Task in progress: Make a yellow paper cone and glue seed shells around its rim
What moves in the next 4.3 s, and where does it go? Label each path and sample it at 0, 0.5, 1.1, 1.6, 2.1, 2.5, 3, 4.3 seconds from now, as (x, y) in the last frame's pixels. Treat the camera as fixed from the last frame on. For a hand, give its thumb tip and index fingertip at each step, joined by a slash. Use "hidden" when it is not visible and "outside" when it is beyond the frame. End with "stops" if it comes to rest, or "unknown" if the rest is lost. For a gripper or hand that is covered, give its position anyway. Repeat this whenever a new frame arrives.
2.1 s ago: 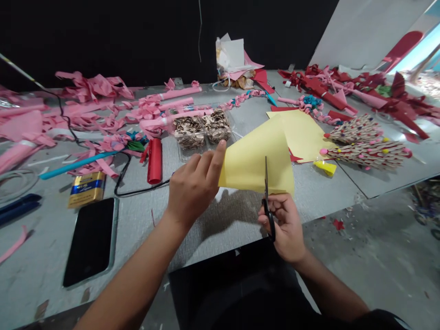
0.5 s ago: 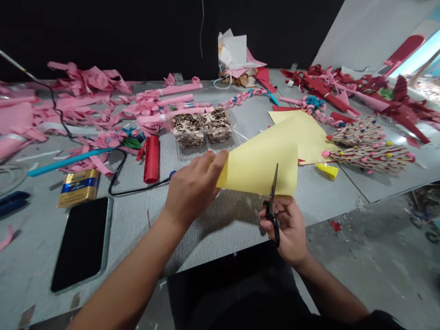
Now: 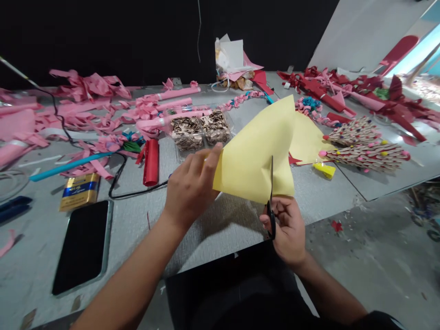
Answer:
yellow paper cone: (257, 158) (256, 158) (252, 172) (250, 187) (255, 179) (258, 170) (252, 159) (243, 160)
black-handled scissors: (271, 202) (274, 202) (270, 208) (263, 224) (265, 222) (271, 208) (277, 206) (276, 206)
left hand: (214, 171)/(223, 143) (237, 199)/(224, 142) (228, 206)/(232, 156) (226, 193)/(232, 182) (223, 186)/(224, 181) (214, 176)/(217, 170) (200, 168)/(212, 166) (197, 167)/(212, 166)
right hand: (260, 211)/(269, 203) (264, 212)/(271, 203) (268, 214)/(269, 208) (266, 220)/(257, 214) (254, 227)/(264, 211) (258, 223)/(268, 206) (266, 224)/(272, 210) (264, 219)/(275, 210)

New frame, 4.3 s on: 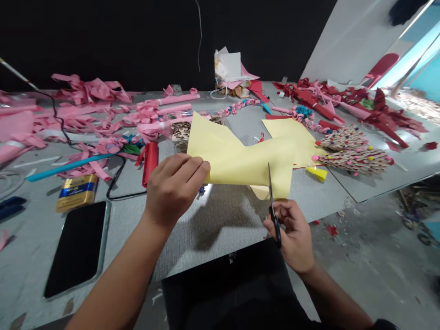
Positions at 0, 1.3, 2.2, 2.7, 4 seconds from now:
yellow paper cone: (241, 162) (217, 135) (208, 160) (224, 158) (243, 160)
black-handled scissors: (272, 205) (282, 182) (281, 186) stops
left hand: (197, 168)/(212, 167) (214, 180)/(209, 155) unknown
right hand: (261, 219)/(270, 210) (289, 189)/(287, 184) (245, 158)/(236, 154) (241, 160)/(231, 152) (238, 171)/(229, 151)

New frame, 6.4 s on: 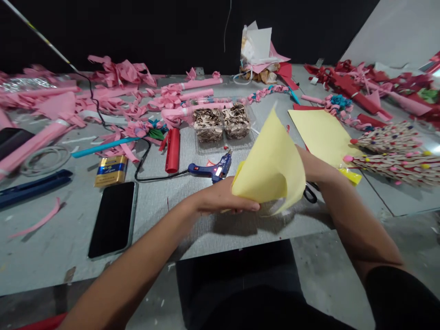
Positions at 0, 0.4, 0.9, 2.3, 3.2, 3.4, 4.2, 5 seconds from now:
yellow paper cone: (270, 167) (247, 135) (256, 132) (260, 135) (267, 143) (268, 144) (268, 147) (264, 150)
black-handled scissors: (309, 192) (309, 192) (302, 187) (300, 209) (293, 207) (293, 211) (287, 204) (285, 205)
left hand: (264, 211)/(259, 198) (257, 178)/(246, 168) (253, 177)/(242, 157) (237, 171)/(230, 142) (239, 176)/(237, 146) (238, 176)/(237, 147) (239, 178)/(240, 150) (236, 175)/(237, 146)

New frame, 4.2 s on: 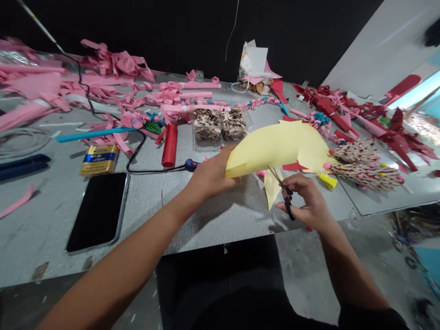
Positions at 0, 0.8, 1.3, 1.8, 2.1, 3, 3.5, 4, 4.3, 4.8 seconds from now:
yellow paper cone: (263, 149) (260, 152) (258, 154) (257, 155) (257, 157) (260, 162) (261, 164) (263, 171) (263, 174) (266, 178)
black-handled scissors: (284, 191) (284, 193) (282, 191) (283, 192) (284, 192) (287, 193) (289, 194) (292, 198) (294, 197) (297, 201)
left hand: (235, 176)/(238, 151) (233, 173)/(235, 147) (230, 173)/(235, 141) (227, 172)/(238, 139) (226, 169)/(239, 139) (230, 168)/(247, 145) (229, 169)/(249, 148) (233, 168)/(256, 155) (235, 168)/(258, 158) (233, 170)/(261, 163)
right hand: (276, 203)/(284, 187) (276, 205)/(293, 198) (275, 204)/(294, 203) (275, 206)/(297, 202) (277, 205)/(298, 203) (278, 208)/(302, 204) (281, 208)/(302, 206) (286, 210)/(307, 205) (286, 209)/(312, 205) (288, 212)/(312, 208)

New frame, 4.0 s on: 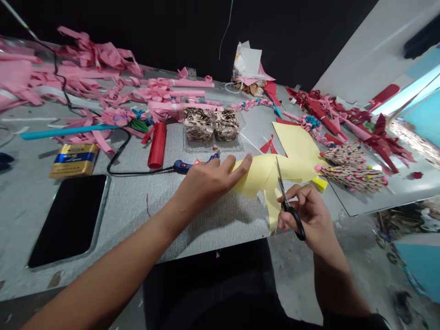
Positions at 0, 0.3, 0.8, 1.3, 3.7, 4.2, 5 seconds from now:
yellow paper cone: (256, 173) (256, 176) (258, 180) (262, 187) (246, 165) (240, 161) (238, 161)
black-handled scissors: (285, 201) (286, 200) (289, 204) (292, 210) hidden hidden hidden
left hand: (224, 170)/(248, 156) (227, 169)/(250, 159) (224, 172)/(253, 165) (229, 176)/(259, 174) (219, 163)/(237, 152) (219, 172)/(229, 153) (247, 190)/(241, 174)
right hand: (278, 213)/(299, 208) (278, 212)/(304, 208) (280, 216)/(304, 211) (283, 212)/(310, 213) (257, 152)/(260, 170) (268, 148)/(258, 155) (271, 181)/(268, 127)

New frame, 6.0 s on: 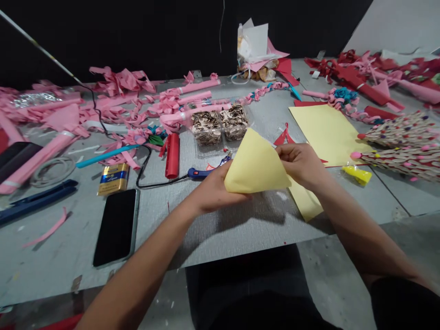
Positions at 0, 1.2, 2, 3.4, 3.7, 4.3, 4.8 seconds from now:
yellow paper cone: (254, 166) (258, 173) (275, 169) (287, 142) (282, 144) (286, 149) (285, 145)
left hand: (252, 199)/(250, 165) (241, 167)/(242, 182) (252, 194)/(244, 153) (349, 187)/(340, 157) (330, 185)/(317, 158) (337, 181)/(339, 154) (322, 225)/(289, 184)
right hand: (259, 165)/(268, 166) (266, 170)/(258, 139) (273, 158)/(270, 132) (319, 145)/(305, 118) unknown

